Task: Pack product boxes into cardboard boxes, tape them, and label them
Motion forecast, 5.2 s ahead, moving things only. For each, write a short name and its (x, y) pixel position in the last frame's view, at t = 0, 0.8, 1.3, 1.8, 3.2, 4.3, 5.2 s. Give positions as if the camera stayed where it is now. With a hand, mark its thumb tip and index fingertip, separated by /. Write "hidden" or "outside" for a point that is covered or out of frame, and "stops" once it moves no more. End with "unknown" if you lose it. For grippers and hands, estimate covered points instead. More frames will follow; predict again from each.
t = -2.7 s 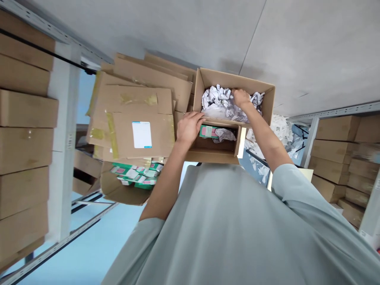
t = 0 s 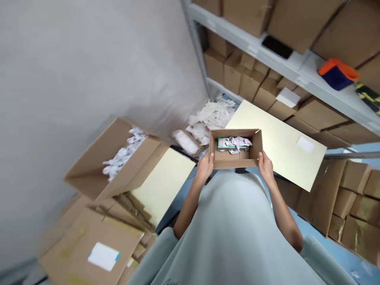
small cardboard box: (236, 149) (291, 133) (291, 128) (284, 128) (283, 120) stops
orange and blue tape dispenser: (338, 75) (338, 75) (338, 75) (338, 75) (324, 79) (300, 121) (312, 124)
crumpled paper wad: (236, 143) (279, 135) (279, 132) hidden hidden hidden hidden
left hand: (211, 154)/(212, 151) (265, 144)/(262, 133) (265, 134)/(267, 119) (265, 129)/(263, 129) (306, 97)/(303, 100) (304, 103)/(303, 104) (312, 105)/(315, 106)
right hand: (259, 153)/(255, 153) (285, 154)/(287, 147) (288, 142)/(299, 135) unknown

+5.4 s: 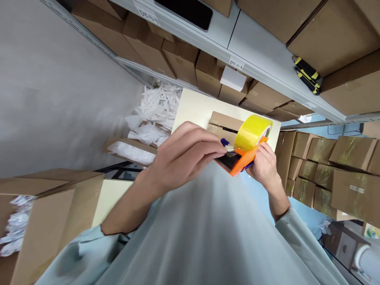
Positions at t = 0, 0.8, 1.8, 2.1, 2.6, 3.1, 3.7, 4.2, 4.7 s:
small cardboard box: (224, 128) (224, 128) (227, 132) (227, 133) (232, 133) (235, 133) (234, 133) (239, 132) (240, 134)
orange and blue tape dispenser: (246, 147) (235, 143) (229, 132) (230, 133) (236, 133) (251, 139) (262, 143) (268, 136) (278, 59)
left hand: (221, 152)/(225, 154) (199, 126)/(196, 128) (210, 125)/(207, 128) (212, 130)/(206, 119) (220, 147)/(221, 116) (222, 147)/(220, 116) (224, 146)/(220, 116) (233, 146)/(231, 118) (277, 109)/(278, 70)
right hand: (246, 157)/(240, 158) (235, 153)/(242, 151) (226, 138)/(238, 140) (226, 140)/(237, 141) (234, 142)/(243, 144) unknown

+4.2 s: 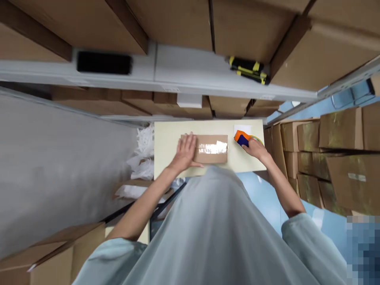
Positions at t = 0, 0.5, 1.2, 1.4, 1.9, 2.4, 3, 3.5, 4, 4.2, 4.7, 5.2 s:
small cardboard box: (205, 149) (199, 154) (201, 149) (204, 149) (206, 150) (198, 143) (182, 149) (187, 147) stops
orange and blue tape dispenser: (245, 140) (204, 66) (201, 64) (201, 64) (201, 64) (201, 64) (201, 64) (197, 66) (210, 153) (219, 164) (233, 181) (242, 194)
left hand: (207, 164)/(196, 136) (225, 115)/(208, 77) (182, 152)/(175, 147) (191, 149)/(184, 149) (185, 149)/(188, 148) (172, 160)/(177, 153) (155, 142)/(157, 128) (148, 135)/(150, 118) (208, 166)/(207, 163) (216, 178)/(216, 174) (225, 191)/(222, 178) (229, 209)/(230, 208)
right hand: (243, 145)/(247, 144) (208, 79)/(210, 72) (216, 144)/(229, 131) (214, 150)/(230, 143) (223, 146)/(225, 144) (215, 157)/(216, 154) (213, 133)/(214, 119) (204, 80)/(206, 63) (206, 166)/(206, 153) (217, 175)/(212, 166) (232, 195)/(234, 188) (244, 196)/(240, 194)

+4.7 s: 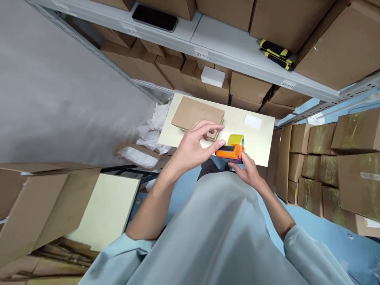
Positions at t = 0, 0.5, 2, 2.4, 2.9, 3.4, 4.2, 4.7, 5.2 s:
small cardboard box: (197, 117) (197, 117) (194, 112) (204, 109) (206, 110) (205, 110) (202, 120) (206, 120) (206, 122)
orange and blue tape dispenser: (232, 150) (239, 153) (234, 145) (223, 151) (248, 144) (240, 123) (208, 146) (223, 155) (249, 134)
left hand: (224, 141)/(225, 130) (224, 155)/(225, 155) (205, 126)/(203, 125) (204, 125)/(201, 123) (204, 127)/(202, 126) (202, 129)/(201, 124) (221, 116)/(209, 106) (225, 119)/(221, 111) (224, 124)/(219, 110)
right hand: (228, 163)/(232, 160) (240, 165)/(237, 161) (232, 151)/(234, 150) (220, 157)/(221, 155) (243, 150)/(246, 149) (240, 129)/(242, 128) (205, 152)/(202, 152) (226, 161)/(222, 158) (250, 141)/(249, 138)

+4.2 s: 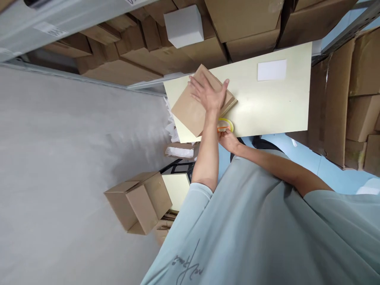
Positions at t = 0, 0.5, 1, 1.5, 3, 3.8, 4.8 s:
small cardboard box: (202, 101) (206, 101) (207, 103) (206, 118) (208, 118) (194, 126) (207, 114)
orange and blue tape dispenser: (223, 127) (243, 133) (270, 91) (247, 121) hidden outside hidden
left hand: (223, 83)/(202, 75) (229, 85)/(220, 75) (231, 92)/(217, 75) (235, 124)/(227, 104) (232, 126)/(238, 117) (169, 7)/outside (228, 120)/(226, 111)
right hand: (223, 136)/(220, 136) (249, 139)/(243, 135) (274, 102)/(272, 97) (254, 127)/(249, 123) unknown

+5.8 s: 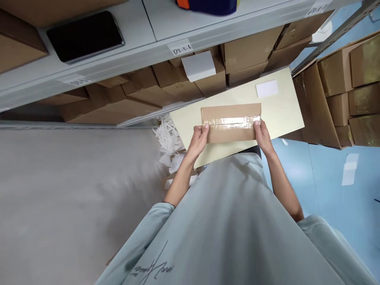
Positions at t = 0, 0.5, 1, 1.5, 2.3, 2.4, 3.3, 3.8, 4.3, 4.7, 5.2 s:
small cardboard box: (231, 123) (232, 126) (232, 110) (230, 119) (230, 114) stops
white adhesive label: (267, 89) (267, 89) (267, 89) (267, 89) (259, 91) (259, 91) (267, 83) (247, 91) (250, 88) (254, 91) (238, 123)
left hand: (205, 124)/(205, 128) (214, 123)/(217, 123) (220, 132)/(211, 124) (224, 138)/(206, 122) (256, 97)/(250, 94) (257, 97)/(250, 93) unknown
right hand: (255, 120)/(252, 117) (252, 116)/(249, 120) (248, 125)/(251, 120) (254, 134)/(250, 124) (270, 91)/(268, 91) (270, 90)/(268, 93) (265, 88)/(259, 90) (251, 98)/(249, 88) (251, 95)/(250, 87) (257, 87)/(255, 91) (251, 120)/(254, 132)

